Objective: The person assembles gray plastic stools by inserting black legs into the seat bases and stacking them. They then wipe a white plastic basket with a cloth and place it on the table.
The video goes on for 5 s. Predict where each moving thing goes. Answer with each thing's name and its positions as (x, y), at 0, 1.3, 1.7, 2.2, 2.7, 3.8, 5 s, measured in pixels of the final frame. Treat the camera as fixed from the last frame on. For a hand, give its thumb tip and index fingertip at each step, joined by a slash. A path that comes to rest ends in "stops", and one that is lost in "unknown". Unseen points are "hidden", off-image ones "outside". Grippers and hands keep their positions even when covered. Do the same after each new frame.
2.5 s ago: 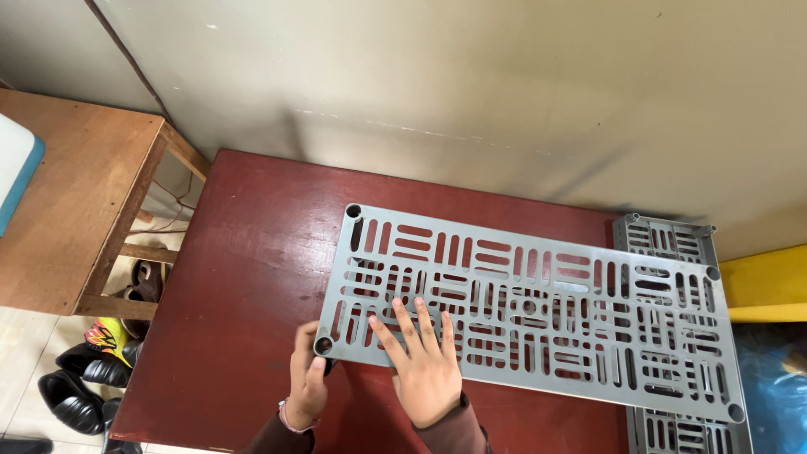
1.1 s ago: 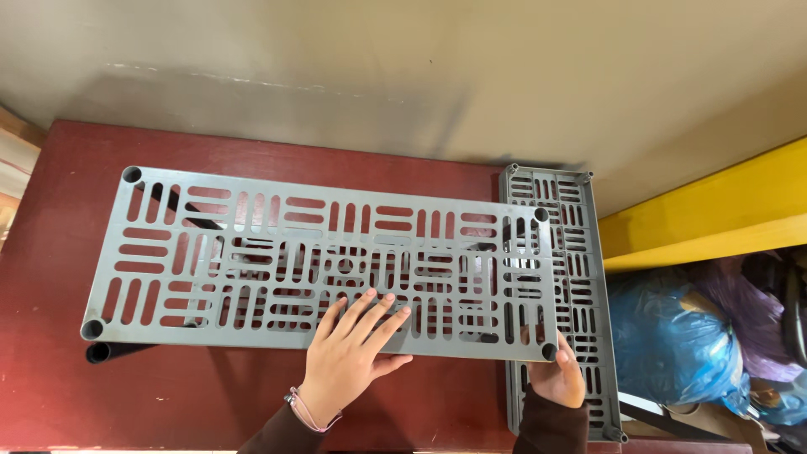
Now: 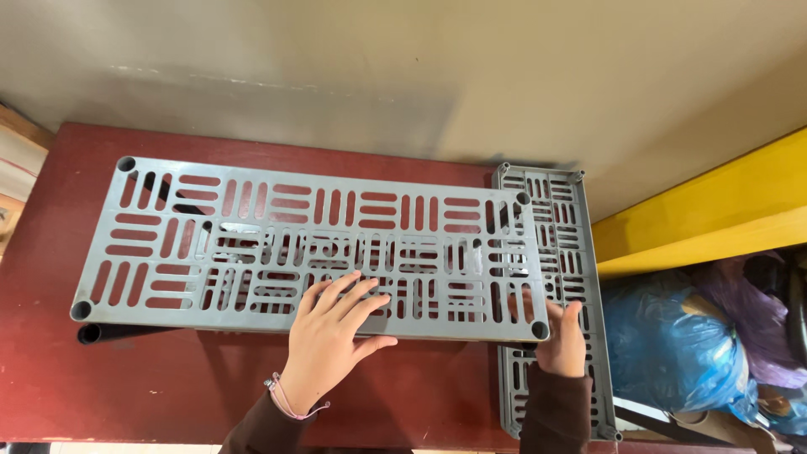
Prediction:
gray slotted plastic shelf: (330, 250) (320, 254) (327, 249) (341, 256) (341, 257) (340, 243) (360, 231)
left hand: (393, 338)/(379, 300) (381, 343)/(371, 302) (363, 343)/(358, 290) (78, 235)/(87, 207) (114, 185)/(151, 175) (98, 167)/(113, 142) (87, 194)/(78, 157)
right hand: (576, 306)/(526, 293) (529, 216)/(532, 184) (520, 296)/(541, 258) (530, 311)/(543, 285) (544, 314)/(558, 297) (552, 308)/(572, 284) (568, 308)/(598, 275)

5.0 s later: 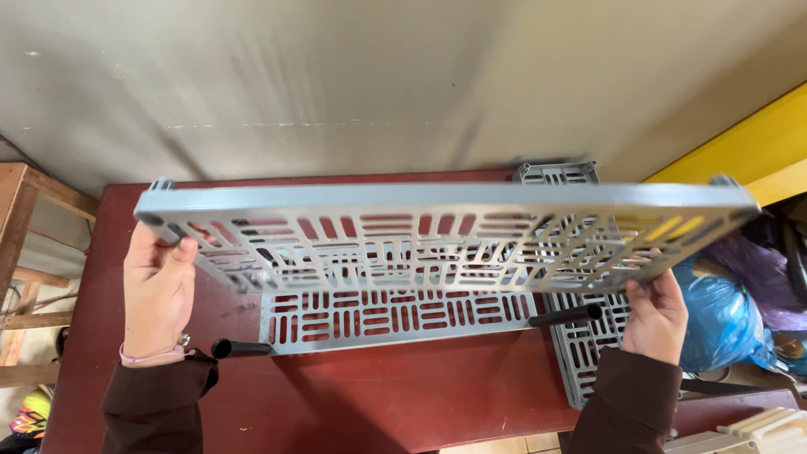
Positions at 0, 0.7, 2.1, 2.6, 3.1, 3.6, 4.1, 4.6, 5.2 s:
gray slotted plastic shelf: (435, 240) (444, 273) (604, 269) (627, 294) (632, 301) (610, 291) (605, 285) stops
left hand: (193, 241)/(182, 208) (196, 269)/(197, 233) outside/(645, 385) (620, 396)/(591, 351) (603, 374)/(583, 333) (571, 353)/(563, 315) (557, 352)/(546, 317) (564, 356)/(548, 324) (575, 377)/(539, 334)
right hand: (630, 284)/(653, 250) (669, 322)/(662, 269) (712, 450)/(717, 402) outside/(696, 419) (697, 426)/(704, 405) (662, 421)/(669, 392) (656, 414)/(665, 383) (655, 411)/(664, 382) (578, 401)/(594, 350)

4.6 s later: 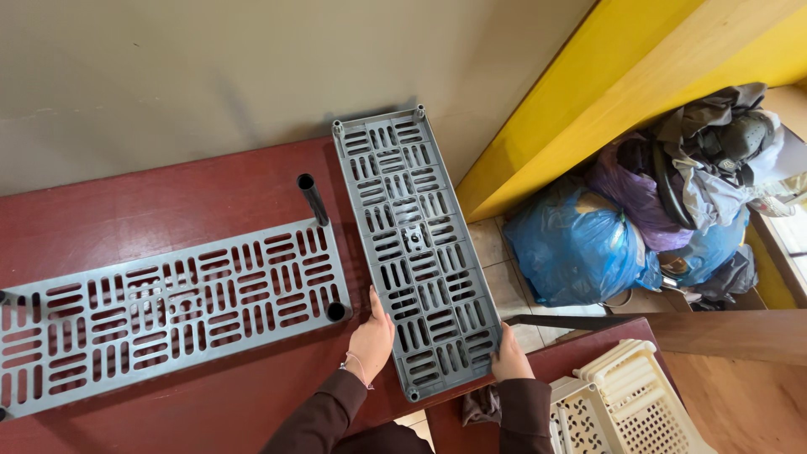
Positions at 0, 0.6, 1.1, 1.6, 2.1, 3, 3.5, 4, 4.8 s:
black tube leg: (337, 311) (337, 311) (337, 311) (337, 311) (352, 307) (419, 254) (371, 267) stops
black tube leg: outside outside outside outside outside outside outside outside (64, 337)
left hand: (389, 318)/(370, 288) (401, 337)/(365, 299) (411, 338)/(366, 294) (411, 355)/(408, 310) (356, 337)/(348, 319) (336, 333)/(340, 296) (234, 333)/(207, 313) (152, 368)/(131, 337) (155, 369)/(129, 340)
right hand: (495, 350)/(502, 320) (411, 359)/(425, 304) (449, 316)/(474, 280) (462, 321)/(487, 286) (349, 316)/(345, 289) (416, 281)/(431, 254) (295, 281)/(299, 276) (54, 423)/(48, 383) (48, 371)/(68, 357)

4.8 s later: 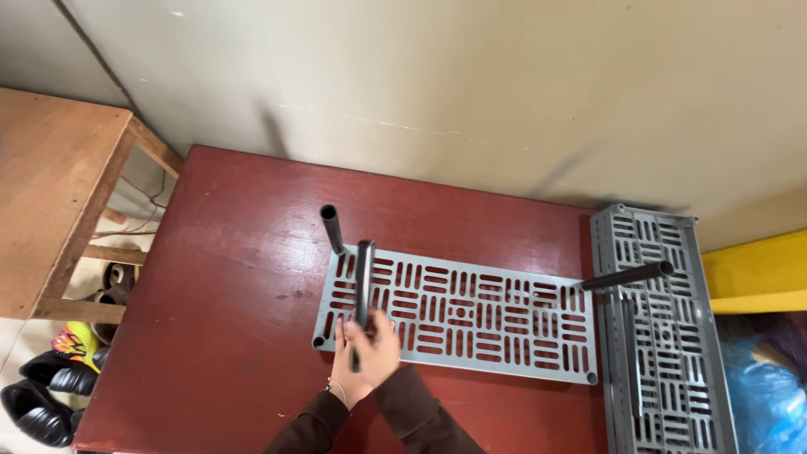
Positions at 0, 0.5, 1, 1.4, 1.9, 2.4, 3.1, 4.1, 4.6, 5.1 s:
gray slotted shelf with black feet: (462, 313) (462, 313) (462, 313) (462, 313) (446, 333) (441, 325) stops
black tube leg: (362, 303) (520, 330) (618, 371) (617, 369) (622, 365) (628, 359) stops
black tube leg: (627, 276) (627, 276) (627, 276) (627, 276) (625, 325) (678, 313) (638, 372) (643, 359) stops
black tube leg: (333, 230) (333, 230) (333, 230) (333, 230) (333, 230) (333, 230) (333, 230) (316, 232) (330, 221) (483, 326)
left hand: (393, 356)/(383, 322) (465, 370)/(458, 336) (522, 393)/(523, 353) (514, 403)/(517, 367) (526, 424)/(514, 381) (526, 421)/(515, 381) (533, 411)/(521, 369) (318, 244)/(294, 216) (333, 224)/(314, 219) (477, 329)/(466, 314)
right hand: (347, 326)/(354, 319) (514, 361)/(520, 334) (605, 396)/(623, 378) (616, 373)/(626, 364) (580, 328)/(585, 315) (640, 337)/(646, 331) (616, 384)/(631, 377) (405, 344)/(424, 310) (407, 343)/(427, 308) (485, 359)/(496, 341)

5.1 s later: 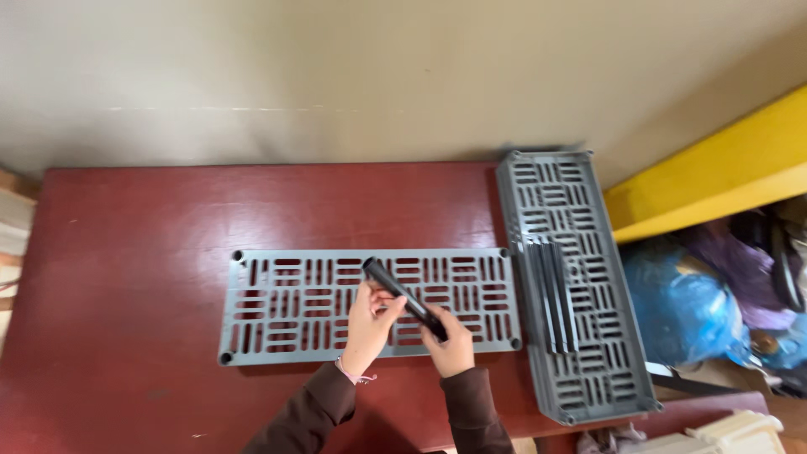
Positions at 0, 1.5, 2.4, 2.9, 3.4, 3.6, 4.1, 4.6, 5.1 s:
gray slotted shelf with black feet: (372, 303) (384, 269) (368, 277) (376, 270) (374, 269) (366, 263) (383, 254) (474, 288) (559, 287)
black tube leg: (405, 298) (574, 283) (574, 283) (574, 283) (574, 283) (574, 283) (574, 283) (574, 283) hidden
left hand: (404, 301)/(392, 289) (297, 319)/(264, 309) (200, 287)/(178, 291) (209, 277)/(181, 274) (206, 275)/(198, 277) (204, 265)/(188, 269) (299, 286)/(284, 270) (433, 329)/(419, 291) (520, 321)/(508, 287)
right hand: (425, 327)/(433, 306) (414, 322)/(404, 295) (411, 289)/(404, 274) (414, 288)/(404, 271) (416, 297)/(403, 276) (411, 290)/(399, 269) (451, 262)/(452, 245) (536, 300)/(543, 286) (629, 351)/(627, 324)

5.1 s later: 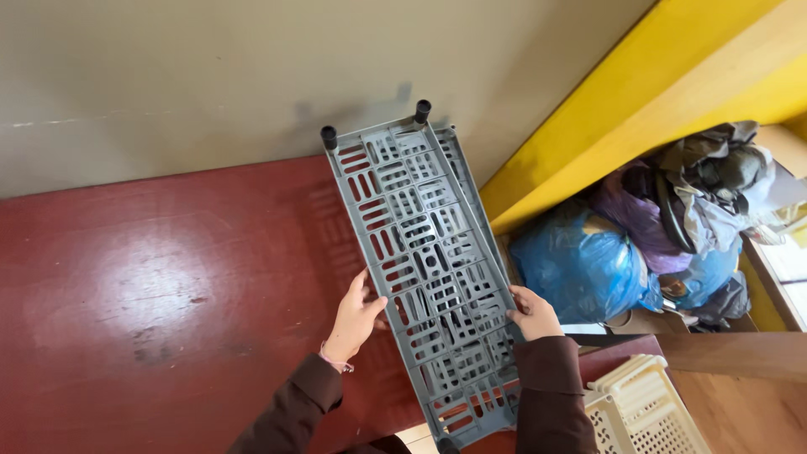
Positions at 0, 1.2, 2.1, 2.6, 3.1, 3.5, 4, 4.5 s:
gray slotted shelf with black feet: (430, 260) (442, 249) (443, 244) (433, 259) (438, 267) (460, 283) (482, 339) (528, 424)
left hand: (383, 299)/(372, 268) (411, 295)/(391, 259) (427, 314)/(397, 281) (386, 310)/(386, 287) (393, 308)/(387, 289) (395, 315)/(398, 296) (406, 355)/(415, 332) (444, 407)/(459, 385)
right hand: (507, 312)/(503, 285) (499, 313)/(507, 286) (511, 355)/(516, 327) (486, 352)/(482, 352) (465, 343)/(466, 310) (473, 366)/(476, 333) (473, 435)/(486, 398) outside

